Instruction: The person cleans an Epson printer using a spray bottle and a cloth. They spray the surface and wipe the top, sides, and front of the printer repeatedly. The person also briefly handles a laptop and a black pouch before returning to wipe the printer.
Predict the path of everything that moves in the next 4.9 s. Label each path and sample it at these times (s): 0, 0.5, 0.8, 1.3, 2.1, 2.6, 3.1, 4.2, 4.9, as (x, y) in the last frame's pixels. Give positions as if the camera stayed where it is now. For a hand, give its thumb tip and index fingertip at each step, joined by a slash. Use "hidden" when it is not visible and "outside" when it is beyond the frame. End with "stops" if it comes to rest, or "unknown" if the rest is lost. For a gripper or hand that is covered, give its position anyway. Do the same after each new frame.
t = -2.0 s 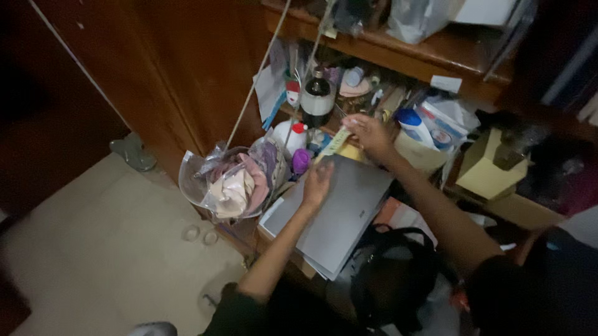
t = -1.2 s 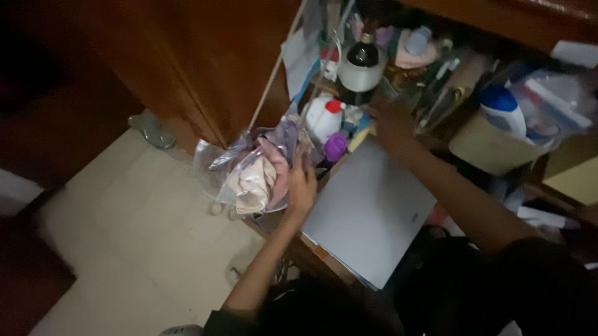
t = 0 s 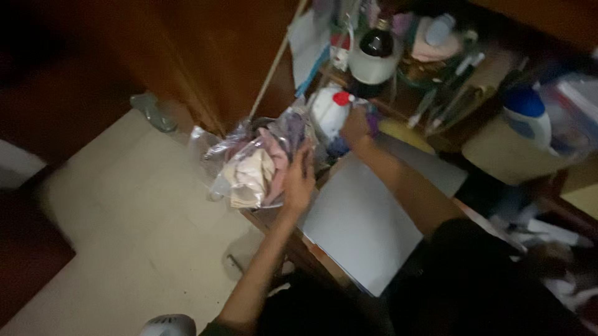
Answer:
small white spray bottle: hidden hidden hidden (350, 133) outside outside hidden hidden hidden
left hand: (311, 160)/(309, 143) (315, 166)/(311, 146) (318, 165)/(314, 145) (354, 160)/(330, 131) outside outside outside outside/(589, 311) outside
right hand: (345, 133)/(346, 122) (327, 161)/(329, 154) (324, 165)/(328, 159) (362, 139)/(357, 125) outside outside outside outside outside

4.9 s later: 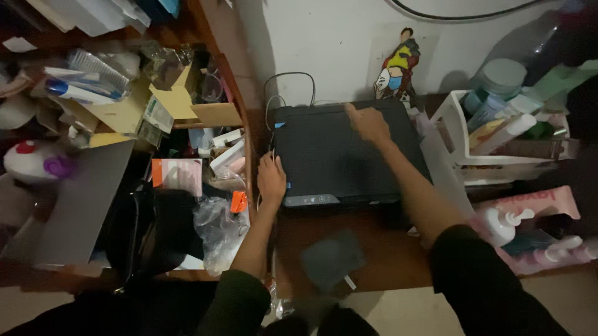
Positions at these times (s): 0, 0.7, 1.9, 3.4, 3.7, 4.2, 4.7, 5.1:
small white spray bottle: hidden hidden hidden (387, 187) (397, 244) (372, 236) (385, 241) (385, 241)
gray cloth with a round white patch: (333, 259) (333, 259) (333, 259) (333, 259) (333, 259) (333, 259) (332, 255) (344, 190)
left hand: (279, 158)/(271, 153) (281, 154)/(271, 152) (282, 156)/(273, 153) (283, 156)/(281, 148) (287, 156)/(284, 150) (285, 155)/(282, 149) stops
right hand: (345, 107)/(356, 126) (418, 122)/(420, 118) (424, 156)/(422, 142) (374, 168)/(381, 190) (383, 249)/(382, 238) (369, 241)/(366, 229) (348, 275)/(327, 261) (360, 180)/(367, 167)

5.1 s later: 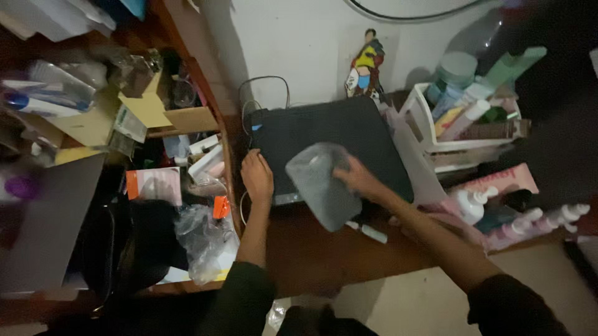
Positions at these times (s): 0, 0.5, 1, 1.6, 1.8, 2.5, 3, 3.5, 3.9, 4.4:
gray cloth with a round white patch: (323, 184) (320, 164) (295, 125) (286, 144) (292, 155) (307, 127) (380, 111) (271, 115) (277, 111) (363, 97)
left hand: (260, 154)/(256, 148) (247, 155)/(248, 152) (254, 158)/(253, 156) (239, 154)/(242, 147) (245, 153)/(245, 147) (262, 160)/(254, 148) (259, 155)/(253, 155) (260, 152)/(255, 152) stops
right hand: (337, 173)/(344, 160) (296, 184)/(291, 167) (283, 137)/(273, 128) (281, 158)/(265, 148) (284, 170)/(270, 158) (291, 126)/(291, 115) (367, 113)/(371, 102) (265, 124)/(249, 116) (270, 120)/(256, 112) (357, 99)/(354, 92)

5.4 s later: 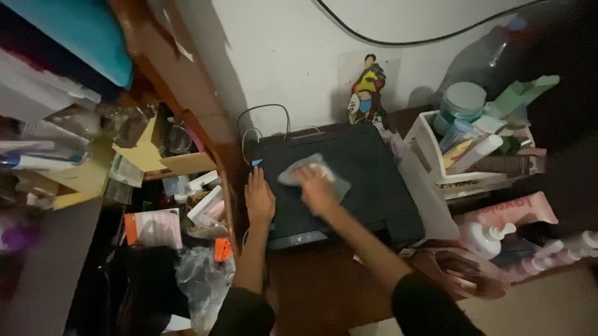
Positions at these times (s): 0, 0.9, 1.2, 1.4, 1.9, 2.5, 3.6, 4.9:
gray cloth with a round white patch: (315, 178) (385, 206) (384, 171) (381, 160) (368, 210) (359, 208) (305, 176) (255, 160)
left hand: (264, 183)/(258, 169) (267, 185)/(262, 172) (268, 186)/(262, 172) (267, 185)/(262, 171) (263, 183)/(258, 171) (256, 180)/(264, 173) (267, 191)/(264, 176) (289, 184)/(278, 167)
right hand: (308, 188)/(300, 175) (388, 211)/(389, 199) (387, 165)/(388, 155) (387, 153)/(391, 142) (361, 205)/(362, 202) (350, 202)/(352, 195) (294, 171)/(289, 156) (237, 189)/(220, 179)

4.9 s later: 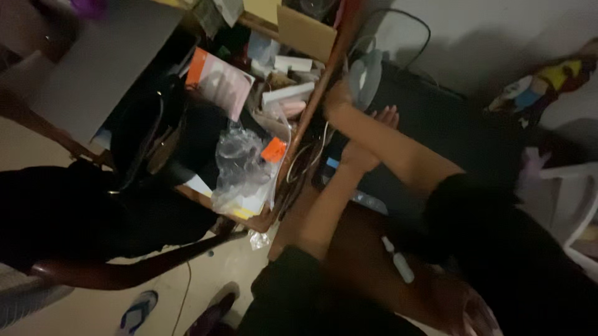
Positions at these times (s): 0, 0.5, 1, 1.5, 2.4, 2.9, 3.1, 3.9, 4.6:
gray cloth with a round white patch: (365, 78) (372, 81) (361, 96) (434, 79) (546, 68) (480, 104) (538, 124) (473, 109) (560, 134)
left hand: (391, 138)/(394, 111) (388, 140)/(392, 125) (393, 140)/(394, 125) (368, 111)/(347, 99) (413, 94)/(418, 80) (413, 86)/(409, 77) (413, 84)/(411, 75) (402, 81)/(410, 56) (410, 68)/(404, 58)
right hand: (324, 98)/(313, 73) (334, 101)/(346, 89) (347, 114)/(338, 110) (428, 84)/(422, 69) (562, 69)/(555, 56) (474, 100)/(467, 84) (528, 115)/(521, 112) (454, 87)/(450, 86) (591, 125)/(588, 114)

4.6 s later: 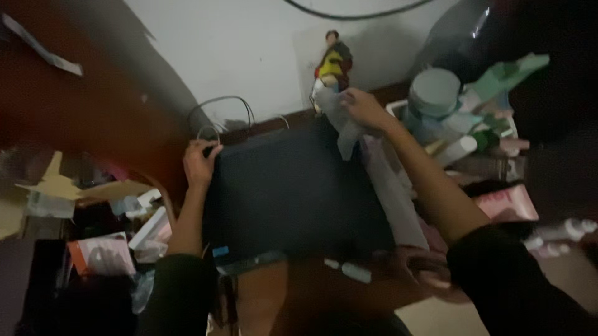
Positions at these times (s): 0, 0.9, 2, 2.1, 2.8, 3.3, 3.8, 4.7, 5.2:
gray cloth with a round white patch: (339, 119) (249, 251) (352, 239) (351, 241) (342, 267) (348, 254) (343, 245) (320, 246) (270, 255)
left hand: (221, 149)/(214, 146) (208, 199)/(196, 190) (254, 285)/(238, 265) (253, 283)/(237, 266) (267, 291)/(236, 285) (267, 283)/(240, 276) (263, 275)/(242, 266) (237, 284)/(240, 278) (233, 287)/(236, 282)
right hand: (345, 105)/(342, 98) (248, 278)/(235, 265) (337, 241)/(345, 232) (337, 243)/(345, 236) (324, 277)/(328, 267) (322, 260)/(331, 250) (322, 249)/(330, 240) (310, 262)/(312, 254) (259, 269)/(256, 259)

